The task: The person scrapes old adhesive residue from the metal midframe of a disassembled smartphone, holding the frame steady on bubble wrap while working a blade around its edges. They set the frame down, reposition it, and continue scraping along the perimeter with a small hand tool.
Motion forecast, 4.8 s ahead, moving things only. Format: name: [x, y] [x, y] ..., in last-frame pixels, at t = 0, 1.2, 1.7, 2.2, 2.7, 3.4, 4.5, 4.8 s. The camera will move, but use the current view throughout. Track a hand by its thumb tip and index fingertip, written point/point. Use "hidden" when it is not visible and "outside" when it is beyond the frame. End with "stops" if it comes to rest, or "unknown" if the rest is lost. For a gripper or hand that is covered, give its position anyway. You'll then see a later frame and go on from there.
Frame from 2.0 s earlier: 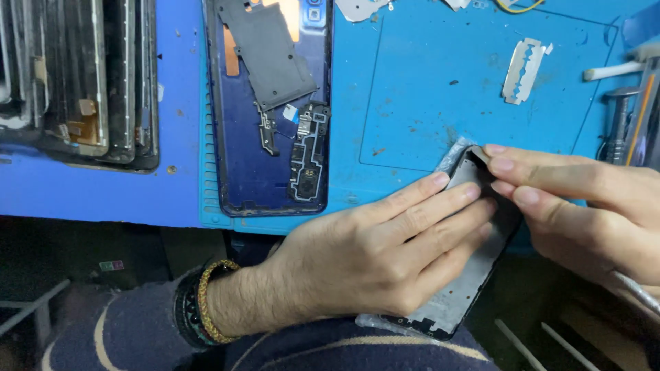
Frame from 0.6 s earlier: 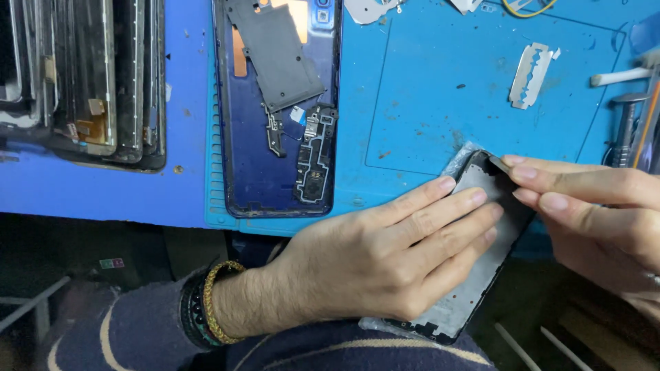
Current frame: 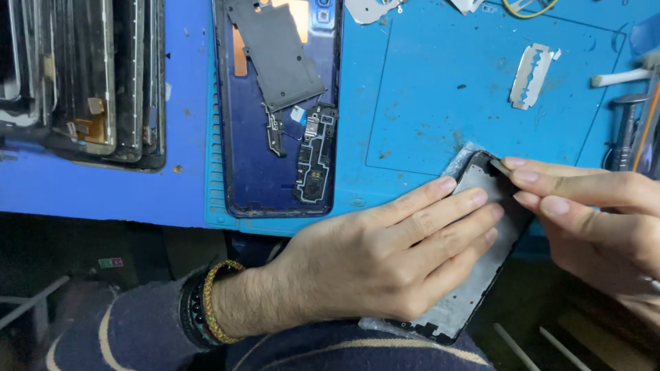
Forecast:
smartphone metal midframe: [462, 247] [462, 247] [462, 243] [477, 247] [472, 247] [462, 249] [465, 254] [470, 254]
metal scraper blade tool: [588, 229] [505, 192] [642, 138] [539, 133] [512, 197] [563, 187] [505, 226] [601, 196]
bubble wrap sheet: [449, 241] [451, 242] [451, 238] [464, 242] [459, 242] [451, 245] [452, 249] [457, 249]
left hand: [456, 256]/[479, 227] [455, 260]/[479, 225] [463, 257]/[482, 229] [469, 263]/[487, 233] [459, 264]/[476, 233] [452, 263]/[483, 228] [452, 267]/[484, 225] [456, 268]/[481, 233]
right hand: [527, 195]/[552, 191] [508, 159]/[507, 140] [579, 149]/[598, 155] [492, 155]/[488, 126] [491, 158]/[501, 139] [521, 153]/[536, 130] [508, 173]/[503, 145] [565, 162]/[576, 139]

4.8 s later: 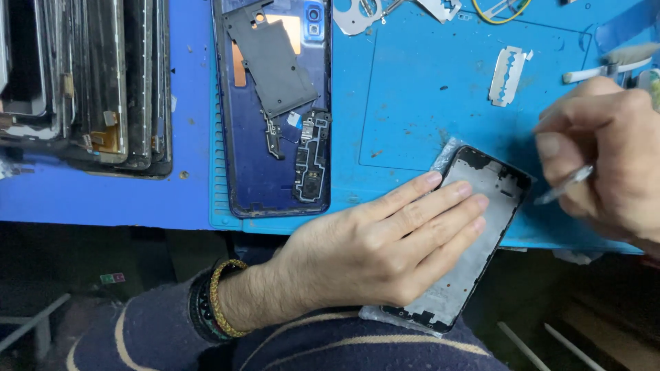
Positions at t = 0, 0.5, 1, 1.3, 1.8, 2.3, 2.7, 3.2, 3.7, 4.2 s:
smartphone metal midframe: [456, 239] [468, 235] [467, 223] [519, 254] [520, 241] [490, 235] [474, 227] [468, 226] [471, 223] [464, 224]
metal scraper blade tool: [575, 178] [587, 145] outside outside outside outside [612, 305] [587, 303] [594, 305] [634, 286]
bubble wrap sheet: [443, 236] [456, 234] [458, 219] [506, 245] [507, 233] [478, 229] [461, 223] [454, 222] [458, 220] [451, 220]
left hand: [444, 253]/[465, 219] [426, 328]/[474, 306] [442, 304]/[480, 266] [481, 335]/[524, 304] [444, 333]/[491, 267] [532, 265]/[563, 220] [533, 265]/[544, 224] [528, 270]/[530, 222] [530, 271]/[537, 218] [524, 270]/[536, 226]
right hand: [541, 149]/[548, 126] [576, 141]/[612, 107] outside/[623, 197] outside outside [589, 236]/[633, 247] [560, 224]/[592, 224] [553, 227]/[569, 217] [563, 225]/[570, 210] [562, 236]/[577, 216]

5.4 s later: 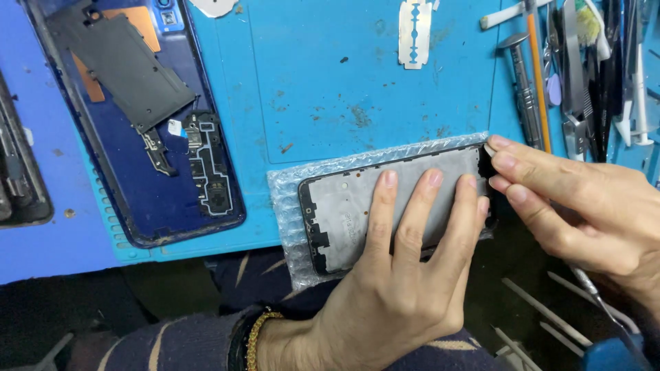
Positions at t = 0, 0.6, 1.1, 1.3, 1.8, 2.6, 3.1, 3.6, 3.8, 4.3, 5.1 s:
metal scraper blade tool: [575, 271] [575, 262] [568, 269] [568, 273] [597, 268] [602, 289] [601, 278] [598, 277] [622, 293] [605, 280] [620, 278]
left hand: [464, 250]/[472, 196] [464, 249]/[474, 198] [462, 245]/[472, 198] [462, 245]/[471, 198] [463, 252]/[472, 206] [454, 278]/[471, 224] [452, 271]/[469, 221] stops
right hand: [517, 189]/[512, 183] [515, 191]/[531, 183] [510, 191]/[517, 179] [519, 195]/[516, 173] [528, 206]/[514, 188] [535, 214]/[524, 205] [539, 214]/[517, 190] [535, 208]/[508, 182] [546, 224]/[521, 198] [537, 209]/[521, 193] [541, 210]/[517, 188]

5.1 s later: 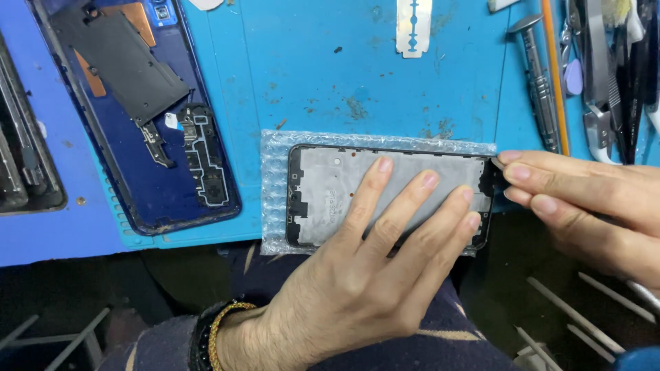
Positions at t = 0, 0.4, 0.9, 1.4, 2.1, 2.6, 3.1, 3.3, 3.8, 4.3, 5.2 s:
metal scraper blade tool: [629, 283] [613, 281] [587, 229] [600, 285] [637, 295] [608, 286] [584, 279] [590, 282] [596, 283] [563, 146] [531, 200]
right hand: [547, 209]/[521, 186] [532, 211]/[521, 199] [558, 216]/[536, 192] [534, 212]/[517, 194] [558, 201]/[530, 170] [540, 209]/[521, 189] [527, 222]/[507, 201] [532, 220]/[515, 201] [533, 219]/[513, 202] [539, 169]/[543, 145] [511, 149]/[533, 150]

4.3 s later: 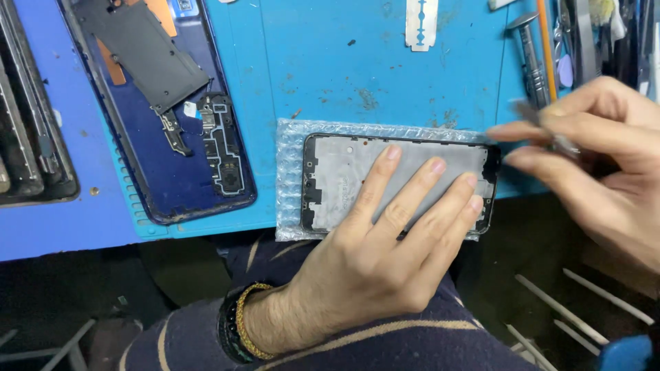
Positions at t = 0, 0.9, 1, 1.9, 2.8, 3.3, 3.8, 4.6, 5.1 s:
metal scraper blade tool: [557, 139] [531, 187] [587, 175] hidden [609, 267] [606, 270] [611, 266] [597, 262] [593, 271]
left hand: [458, 246]/[469, 205] [452, 245]/[461, 204] [453, 244]/[463, 204] [453, 240]/[475, 196] [447, 242]/[465, 192] [444, 240]/[455, 195] [444, 238]/[456, 195] [446, 239]/[458, 198] [448, 244]/[461, 203]
right hand: [535, 161]/[539, 138] [511, 142]/[532, 141] [552, 139]/[571, 141] unknown

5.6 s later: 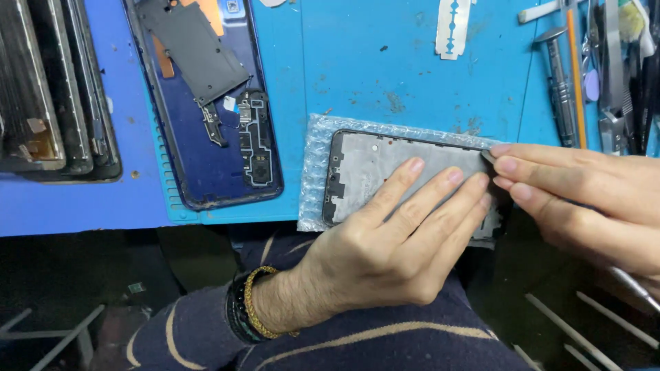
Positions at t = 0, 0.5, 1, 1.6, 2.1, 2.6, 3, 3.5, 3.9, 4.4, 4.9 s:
smartphone metal midframe: [418, 188] [415, 188] [415, 174] [399, 182] stops
metal scraper blade tool: [610, 269] [569, 263] [562, 236] [541, 253] [546, 259] [529, 257] [503, 250] [521, 253] [506, 253] [524, 261] [548, 255]
bubble wrap sheet: [404, 182] [402, 183] [402, 172] [386, 178] stops
left hand: [457, 235]/[471, 193] [451, 237]/[463, 193] [457, 238]/[460, 195] [413, 231]/[421, 196] [406, 229]/[424, 195] [410, 231]/[417, 198] [406, 231]/[417, 196] [408, 228]/[415, 194] [413, 234]/[414, 201] [407, 233]/[414, 200] [402, 226]/[419, 193]
right hand: [528, 218]/[502, 183] [498, 210]/[470, 175] [484, 190]/[460, 157] [485, 202]/[457, 171] [478, 194]/[452, 169] [476, 210]/[436, 171] [466, 207]/[428, 170] [462, 196]/[437, 170] [452, 201]/[419, 169] [458, 196]/[434, 174] [481, 183]/[460, 172]

